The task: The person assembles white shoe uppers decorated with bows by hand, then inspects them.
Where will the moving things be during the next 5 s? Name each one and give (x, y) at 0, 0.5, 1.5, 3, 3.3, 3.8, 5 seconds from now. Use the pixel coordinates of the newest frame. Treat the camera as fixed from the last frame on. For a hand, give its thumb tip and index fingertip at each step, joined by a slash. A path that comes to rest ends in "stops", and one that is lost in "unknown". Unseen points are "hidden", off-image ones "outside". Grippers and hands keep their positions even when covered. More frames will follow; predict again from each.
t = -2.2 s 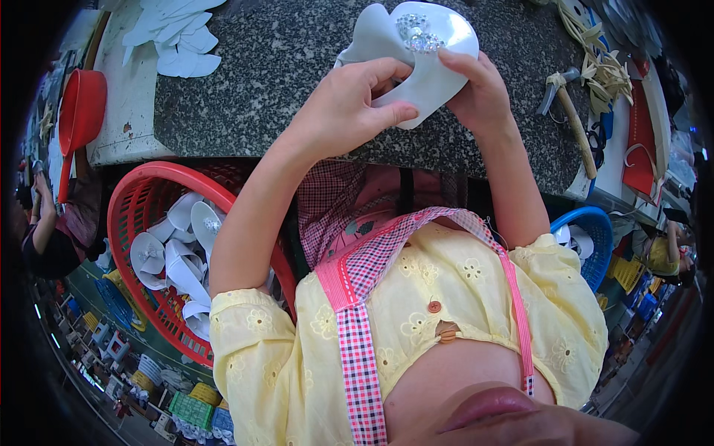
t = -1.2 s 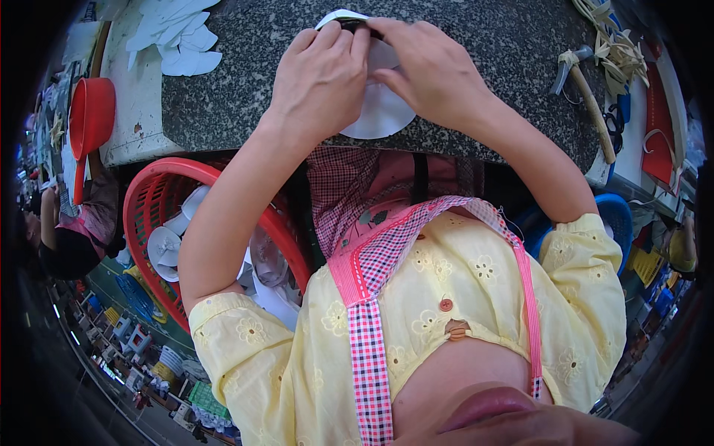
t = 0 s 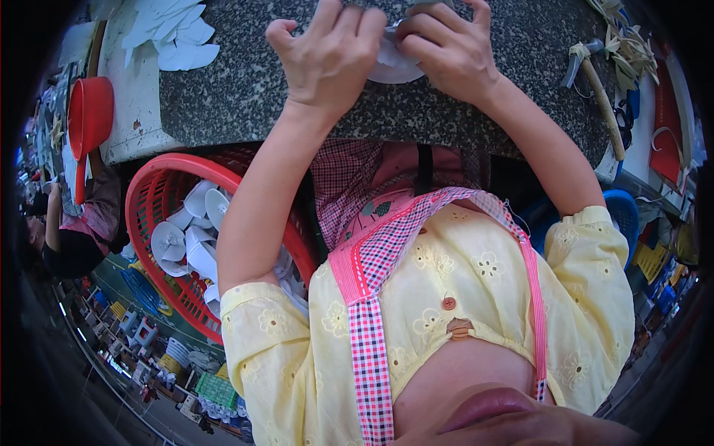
white shoe upper with rhinestone bow: (390, 50) (378, 41) (389, 44) (329, 47) (355, 45) (379, 35) (369, 34)
left hand: (351, 27)/(358, 24) (361, 24)/(376, 1) (363, 79)/(361, 74) (291, 43)/(294, 35) (331, 61)/(349, 24) (349, 58)/(364, 44) (354, 68)/(359, 45)
right hand: (411, 41)/(421, 47) (376, 28)/(378, 11) (399, 21)/(404, 27) (369, 74)/(343, 50) (367, 64)/(359, 43) (402, 93)/(391, 74) (423, 70)/(405, 40)

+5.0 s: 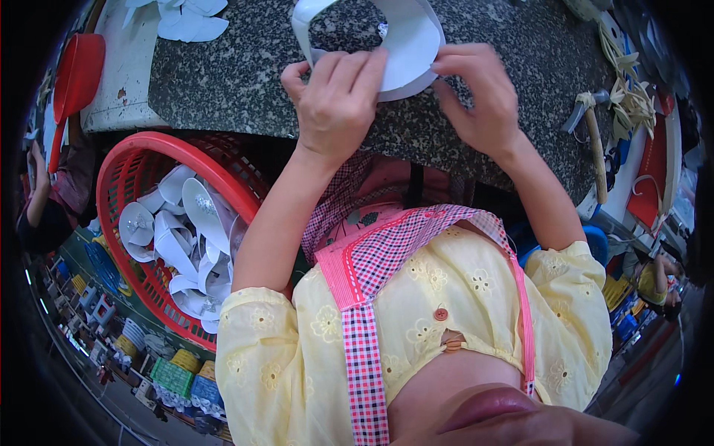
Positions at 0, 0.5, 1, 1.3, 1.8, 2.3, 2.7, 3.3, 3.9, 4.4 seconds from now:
white shoe upper with rhinestone bow: (393, 47) (386, 37) (396, 45) (395, 51) (399, 53) (401, 45) (415, 42) (360, 59) (381, 67) (384, 69)
left hand: (368, 77)/(380, 55) (392, 95)/(394, 88) (389, 101)/(398, 79) (390, 108)/(392, 92) (388, 107)/(398, 91) (383, 115)/(384, 108) (335, 69)/(342, 53) (369, 105)/(340, 75) (360, 87)/(358, 75) (370, 106)/(371, 92)
right hand: (437, 95)/(431, 63) (441, 83)/(413, 56) (447, 90)/(419, 65) (448, 93)/(418, 69) (464, 100)/(440, 82) (415, 135)/(400, 83) (416, 121)/(418, 91) (392, 87)/(390, 77) (404, 142)/(392, 110) (394, 143)/(390, 105)

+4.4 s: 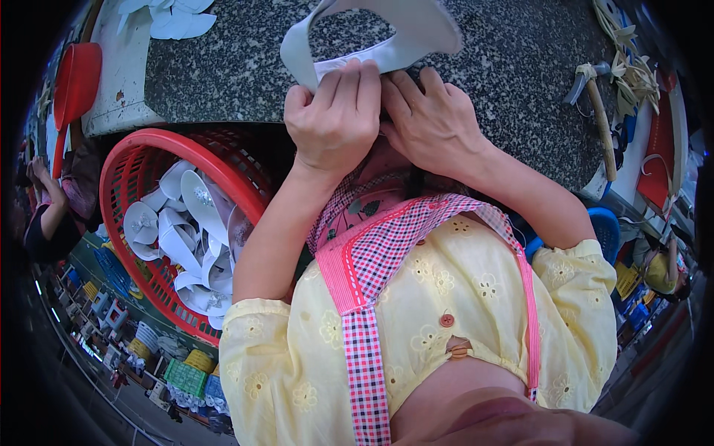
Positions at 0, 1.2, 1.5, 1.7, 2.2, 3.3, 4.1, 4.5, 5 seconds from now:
white shoe upper with rhinestone bow: (374, 47) (378, 48) (359, 36) (343, 50) (326, 50) (350, 56) (354, 63) (345, 58) (313, 53)
left hand: (361, 84)/(361, 70) (345, 93)/(342, 67) (326, 117)/(339, 72) (327, 118)/(326, 86) (326, 102)/(317, 81) (331, 108)/(333, 96) (324, 135)/(334, 96) (285, 132)/(294, 98) (312, 109)/(322, 87)
right hand: (390, 122)/(383, 83) (410, 89)/(394, 68) (393, 87)/(390, 75) (371, 82)/(368, 73) (361, 79)/(362, 73) (374, 93)/(359, 78) (408, 98)/(380, 82) (347, 81)/(343, 64) (365, 57)/(345, 46)

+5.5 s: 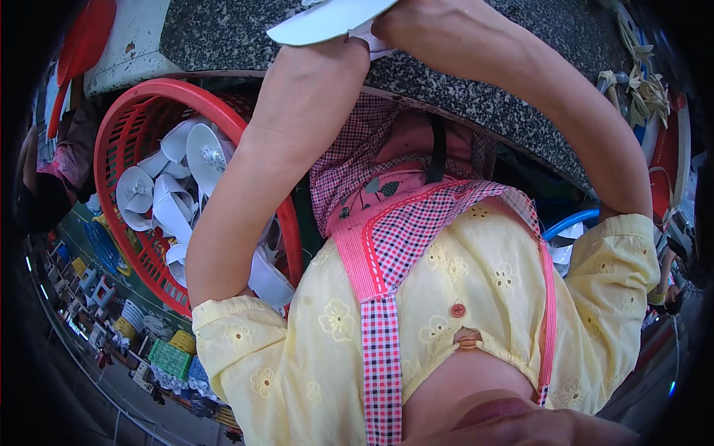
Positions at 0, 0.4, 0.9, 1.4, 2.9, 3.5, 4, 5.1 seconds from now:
white shoe upper with rhinestone bow: (335, 20) (324, 18) (336, 14) (329, 11) (326, 16) (344, 15) (325, 7) (409, 97)
left hand: (347, 56)/(351, 46) (343, 40)/(340, 27) (347, 51)/(347, 38) (333, 34)/(336, 20) (321, 21)/(317, 5) (340, 21)/(333, 10) (333, 29)/(327, 19) (390, 115)/(381, 72)
right hand: (399, 35)/(393, 28) (377, 30)/(369, 16) (368, 12)/outside (372, 11)/outside (366, 16)/outside (365, 5)/outside (365, 14)/outside (398, 98)/(388, 75)

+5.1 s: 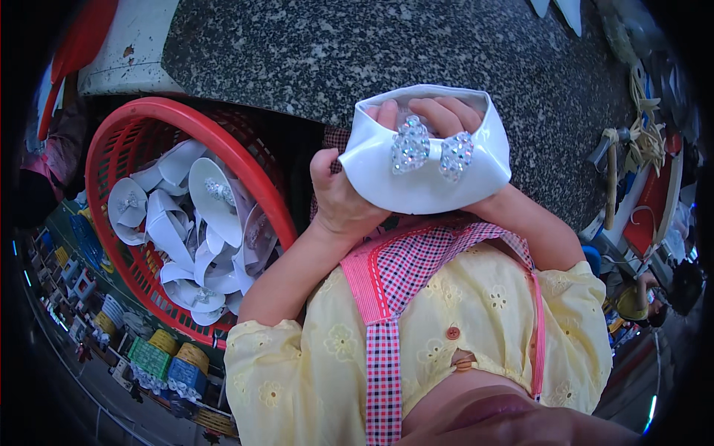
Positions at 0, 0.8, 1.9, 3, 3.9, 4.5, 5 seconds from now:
white shoe upper with rhinestone bow: (426, 154) (411, 152) (453, 13) (433, 15) (431, 18) (432, 20) (419, 14)
left hand: (405, 168)/(401, 124) (368, 183)/(374, 147) (419, 28)/(450, 13) (422, 35)/(440, 14) (412, 12)/(416, 3) (427, 17)/(434, 11) (426, 51)/(444, 35)
right hand: (414, 151)/(409, 129) (437, 162)/(406, 132) (457, 63)/(458, 47) (477, 45)/(466, 23) (453, 62)/(438, 48) (465, 63)/(461, 54) (474, 66)/(461, 32)

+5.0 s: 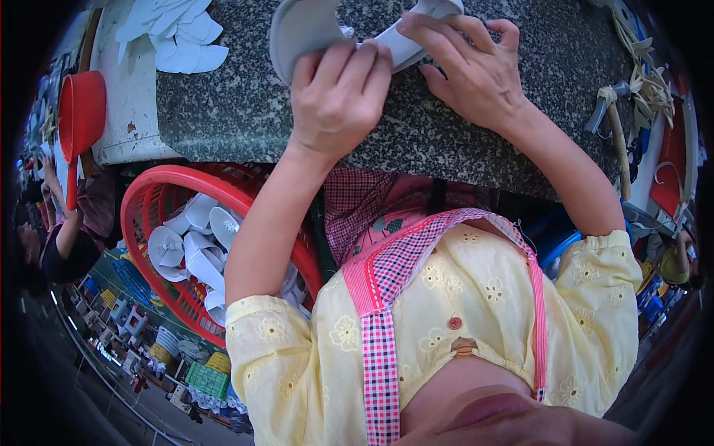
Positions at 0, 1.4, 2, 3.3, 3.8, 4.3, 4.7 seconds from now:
white shoe upper with rhinestone bow: (357, 36) (359, 52) (358, 74) (356, 73) (360, 81) stops
left hand: (374, 70)/(384, 50) (347, 89)/(349, 59) (361, 101)/(349, 65) (336, 80)/(275, 11) (335, 92)/(347, 33) (329, 120)/(340, 105) (339, 125)/(357, 102)
right hand: (433, 65)/(403, 39) (430, 76)/(406, 42) (391, 84)/(387, 70) (379, 69)/(389, 60) (390, 76)/(398, 60) (401, 104)/(380, 91) (404, 112)/(372, 99)

